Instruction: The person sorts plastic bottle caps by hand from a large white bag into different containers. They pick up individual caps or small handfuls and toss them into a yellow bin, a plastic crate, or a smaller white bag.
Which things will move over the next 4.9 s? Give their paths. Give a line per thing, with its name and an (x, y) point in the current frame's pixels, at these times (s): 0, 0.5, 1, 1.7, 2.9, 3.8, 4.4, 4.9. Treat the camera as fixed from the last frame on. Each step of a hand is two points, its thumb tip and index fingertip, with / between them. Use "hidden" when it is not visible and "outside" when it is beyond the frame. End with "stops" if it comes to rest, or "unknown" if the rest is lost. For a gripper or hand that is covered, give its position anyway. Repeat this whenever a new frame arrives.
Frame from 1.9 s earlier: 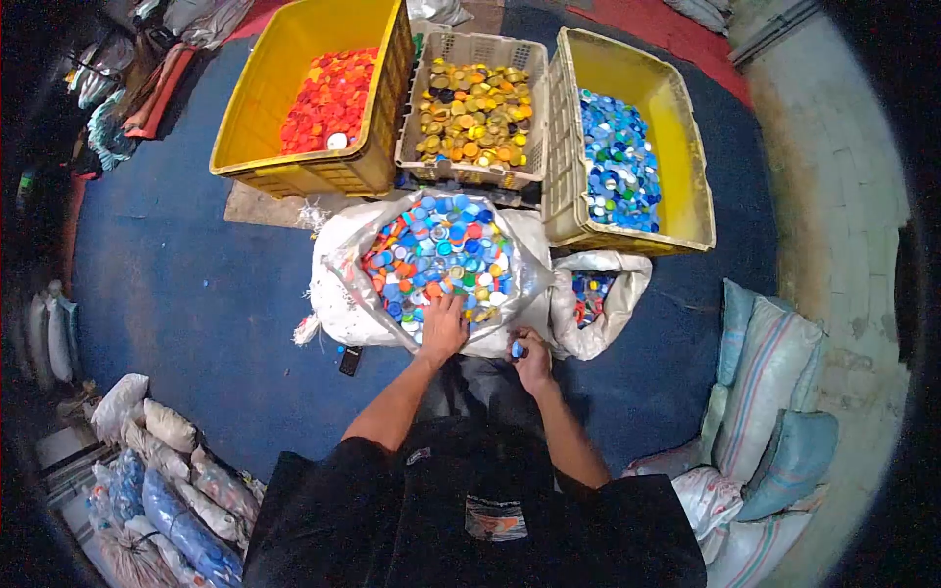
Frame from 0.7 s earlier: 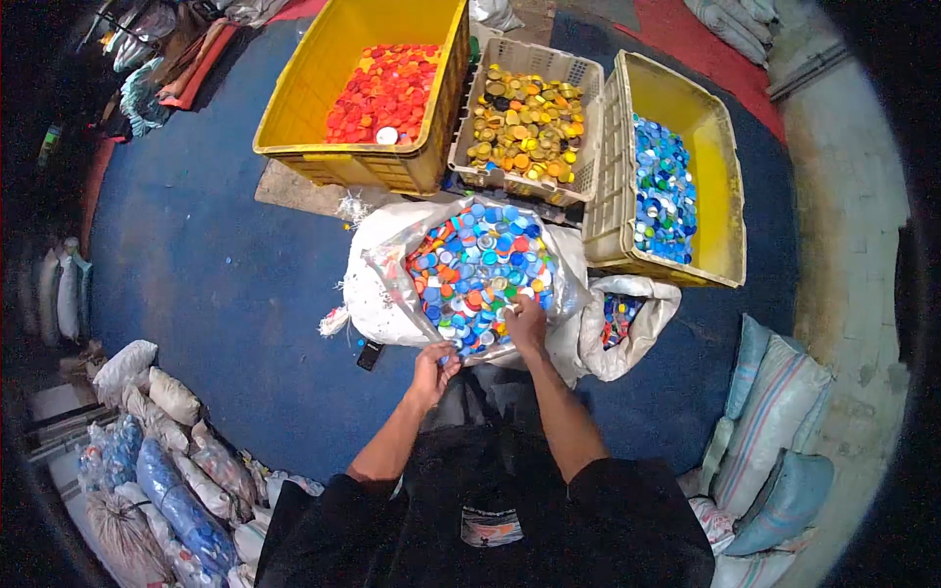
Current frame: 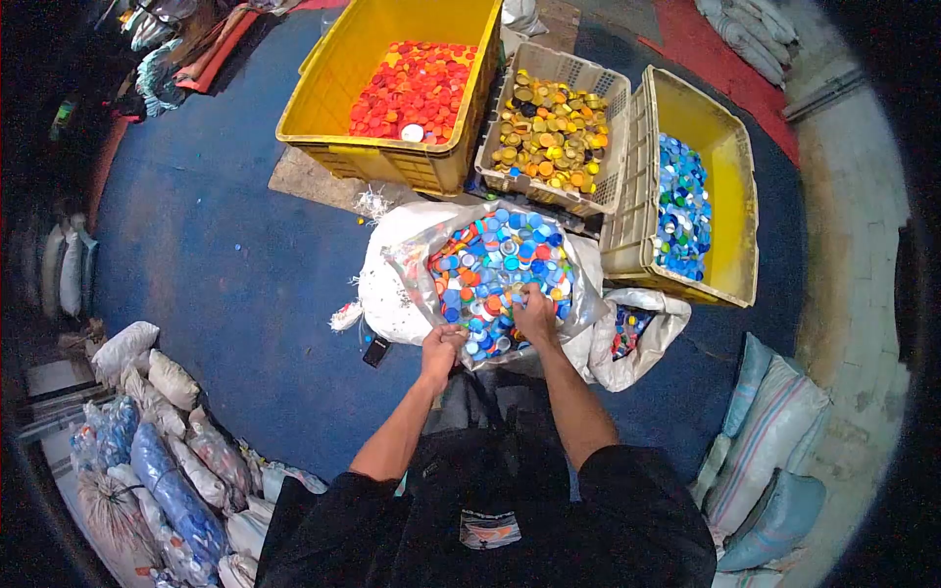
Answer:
handful of blue bottle caps: (519, 298) (558, 345) (557, 352) (533, 310) (544, 332) (729, 297) hidden hidden
handful of blue bottle caps: hidden hidden hidden (455, 319) (470, 321) (735, 282) hidden hidden
left hand: (463, 333)/(460, 329) (488, 289)/(482, 266) (491, 282)/(482, 263) (457, 297)/(462, 304) (472, 309)/(480, 307) (734, 258)/(732, 271) (550, 336)/(535, 312) (423, 315)/(424, 310)
right hand: (519, 303)/(526, 291) (565, 333)/(559, 330) (561, 338)/(551, 336) (538, 287)/(527, 289) (548, 304)/(538, 298) (740, 312)/(733, 295) (604, 354)/(614, 346) (528, 330)/(542, 317)

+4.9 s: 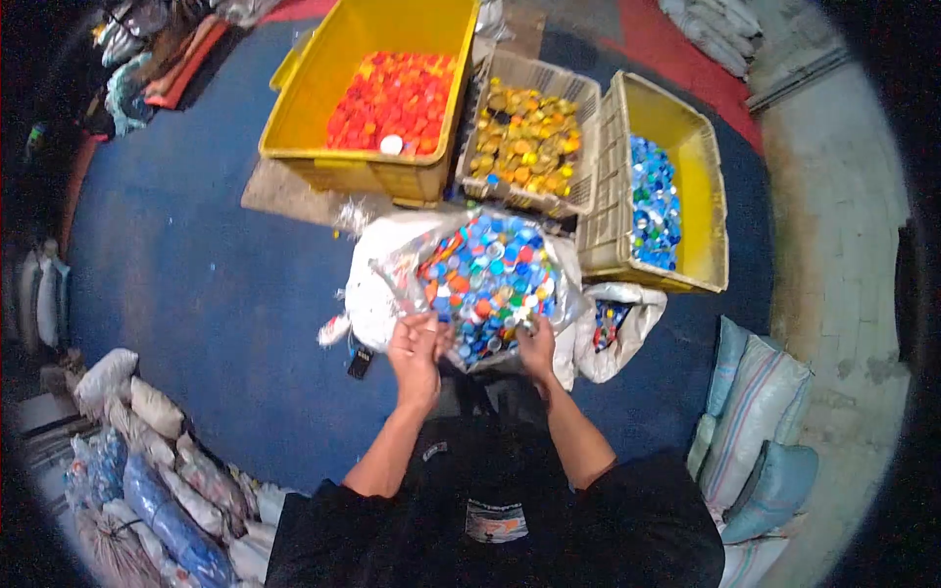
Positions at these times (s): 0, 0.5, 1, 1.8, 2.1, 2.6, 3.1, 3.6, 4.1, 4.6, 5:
left hand: (431, 321)/(430, 317) (212, 526)/(250, 555) (331, 531)/(322, 557) (282, 484)/(308, 497) (379, 334)/(403, 341) (466, 312)/(466, 294) (474, 302)/(474, 290) (469, 295)/(468, 288) (445, 315)/(442, 312) (434, 318)/(438, 314) (460, 315)/(462, 315)
right hand: (519, 329)/(531, 316) (486, 314)/(500, 299) (501, 307)/(513, 288) (484, 298)/(481, 284) (489, 299)/(492, 283) (526, 302)/(524, 288) (542, 312)/(541, 312) (535, 309)/(531, 309) (492, 298)/(494, 291) (489, 292)/(490, 289) (503, 296)/(500, 293)

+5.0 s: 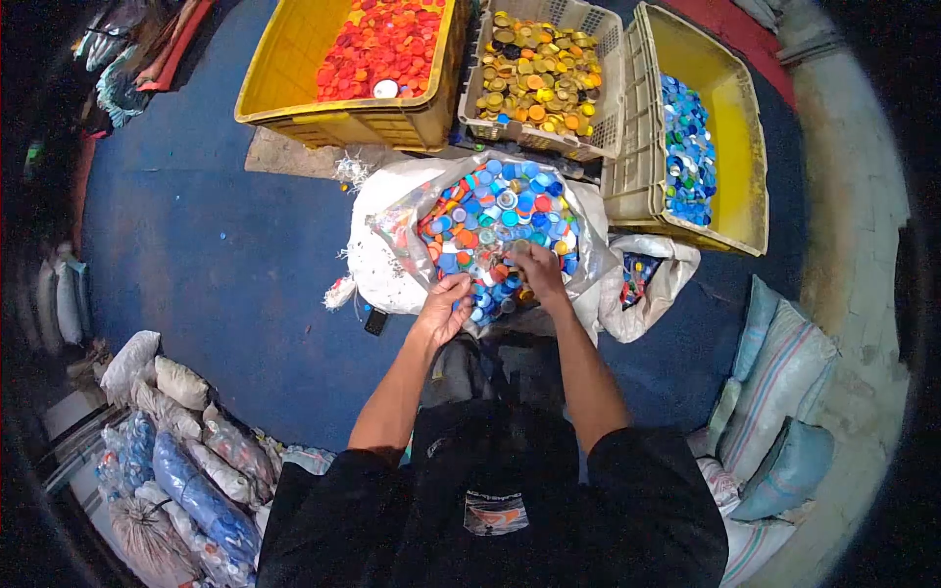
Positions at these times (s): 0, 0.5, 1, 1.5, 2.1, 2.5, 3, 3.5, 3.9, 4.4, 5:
handful of light blue bottle caps: hidden (545, 300) (553, 308) (561, 307) (550, 311) (578, 318) (735, 248) hidden hidden hidden hidden
handful of light blue bottle caps: (457, 303) hidden hidden hidden (483, 320) (523, 308) (719, 222) hidden hidden hidden hidden
left hand: (465, 279)/(467, 277) (492, 230)/(478, 225) (511, 200)/(476, 204) (492, 212)/(493, 229) (494, 309)/(505, 300) (521, 287)/(536, 285) (710, 180)/(717, 213) (556, 260)/(566, 278) (487, 315)/(500, 322) (476, 327)/(484, 329) (467, 307)/(473, 311)
right hand: (515, 254)/(512, 250) (556, 296)/(539, 281) (559, 311)/(544, 295) (565, 309)/(550, 290) (557, 300)/(550, 281) (600, 317)/(580, 289) (745, 275)/(743, 275) (670, 289)/(659, 278) (588, 285)/(586, 289) (541, 229)/(550, 213) (538, 229)/(550, 212)

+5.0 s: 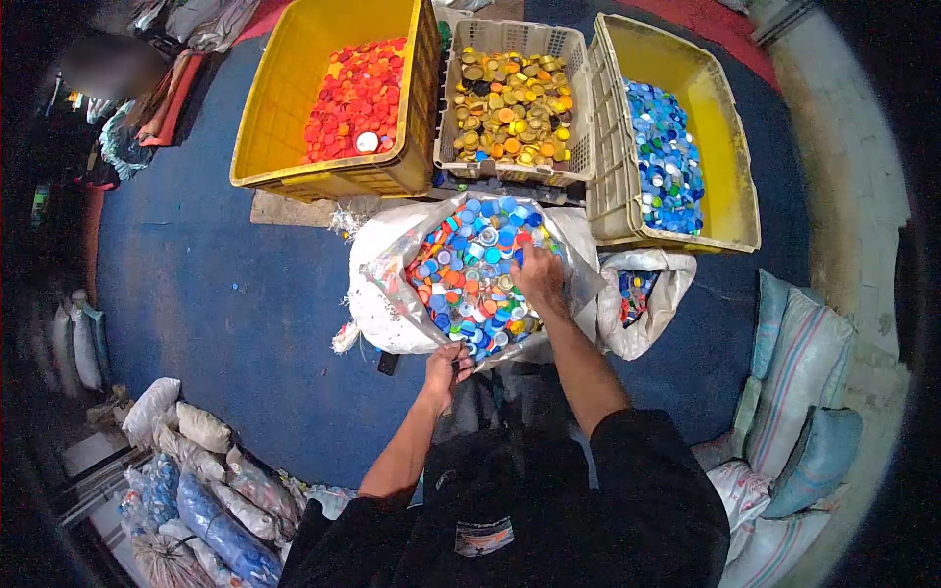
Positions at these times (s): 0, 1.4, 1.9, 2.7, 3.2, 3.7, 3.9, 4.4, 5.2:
handful of dark blue bottle caps: hidden (562, 346) (559, 338) (552, 323) (537, 329) (533, 336) (532, 339) (500, 338) (497, 320)
handful of dark blue bottle caps: hidden hidden (444, 318) hidden hidden hidden hidden (432, 344) (432, 332)
left hand: (456, 343)/(462, 347) (519, 228)/(518, 220) (440, 292)/(445, 300) (470, 341)/(451, 337) (471, 339)/(456, 339) (480, 329)/(459, 338) (480, 325)/(460, 340) (426, 324)/(440, 341) (439, 332)/(430, 328)
right hand: (518, 262)/(527, 244) (558, 326)/(548, 331) (553, 301)/(560, 300) (552, 298)/(546, 295) (542, 311)/(534, 305) (536, 321)/(522, 318) (535, 325)/(522, 324) (492, 341)/(501, 332) (492, 332)/(502, 314)

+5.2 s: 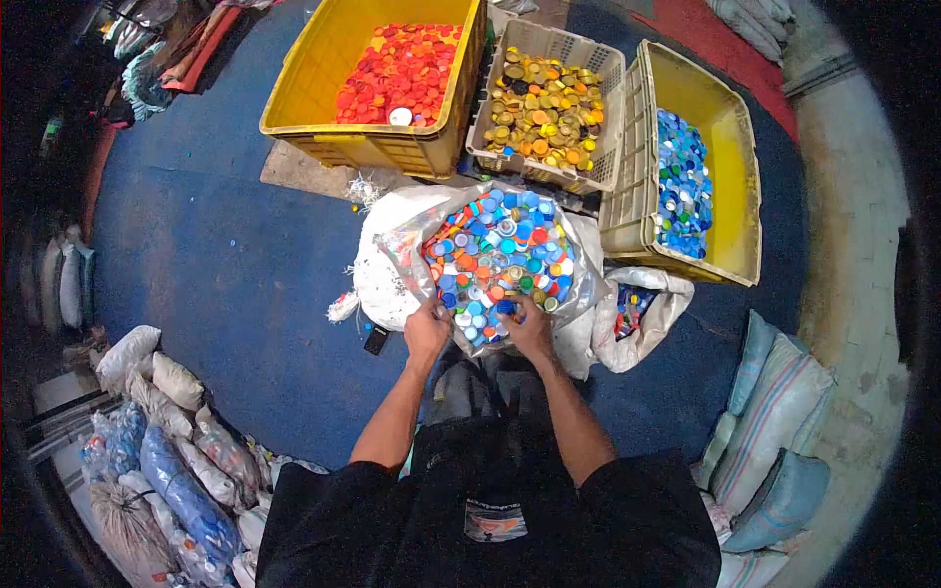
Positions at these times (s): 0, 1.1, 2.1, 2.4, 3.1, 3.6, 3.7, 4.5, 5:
handful of dark blue bottle caps: (507, 307) (538, 320) (629, 361) (737, 288) hidden hidden hidden hidden hidden
handful of dark blue bottle caps: (440, 310) (451, 300) (596, 329) (730, 256) hidden hidden hidden hidden hidden
left hand: (447, 311)/(438, 305) (458, 303)/(445, 303) (602, 310)/(605, 319) (732, 227)/(734, 240) (505, 309)/(521, 325) (461, 323)/(470, 329) (452, 324)/(461, 330) (451, 320)/(457, 322) (491, 297)/(497, 296)
right hand: (501, 317)/(512, 302) (542, 315)/(534, 300) (642, 360)/(637, 346) (751, 302)/(746, 288) (600, 326)/(609, 314) (545, 267)/(552, 256) (544, 237)/(550, 226) (528, 211)/(533, 202) (509, 302)/(502, 295)

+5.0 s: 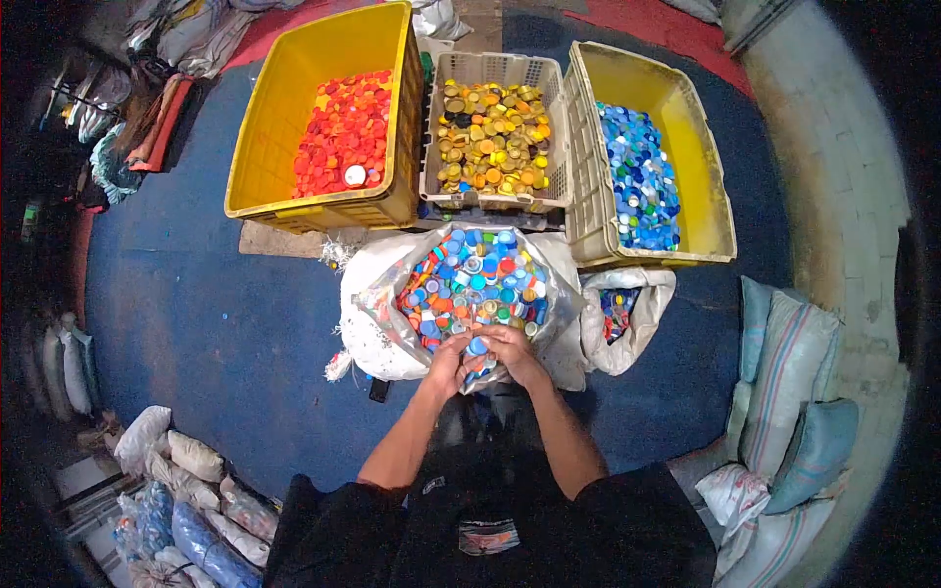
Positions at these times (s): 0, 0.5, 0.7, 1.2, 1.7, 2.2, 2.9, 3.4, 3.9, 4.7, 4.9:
handful of blue and white bottle caps: (476, 347) (454, 365) (450, 371) (424, 384) hidden hidden hidden (440, 334) (417, 348) hidden hidden
handful of blue bottle caps: hidden (522, 336) (519, 334) (513, 327) (506, 321) (515, 360) hidden hidden hidden (519, 313) (526, 336)
left hand: (468, 336)/(474, 334) (451, 351)/(459, 349) (447, 360)/(453, 351) (425, 362)/(431, 363) (441, 332)/(447, 325) (470, 250)/(469, 234) (475, 255)/(474, 244) (433, 315)/(440, 314) (416, 342)/(418, 321) (468, 308)/(460, 294) (482, 294)/(476, 269)
right hand: (485, 339)/(478, 333) (524, 309)/(519, 322) (496, 296)/(506, 294) (480, 271)/(501, 258) (507, 305)/(501, 311) (523, 349)/(500, 339) (525, 366)/(510, 353) (496, 313)/(503, 306) (465, 277)/(478, 262) (522, 318)/(518, 293) (529, 340)/(522, 318)

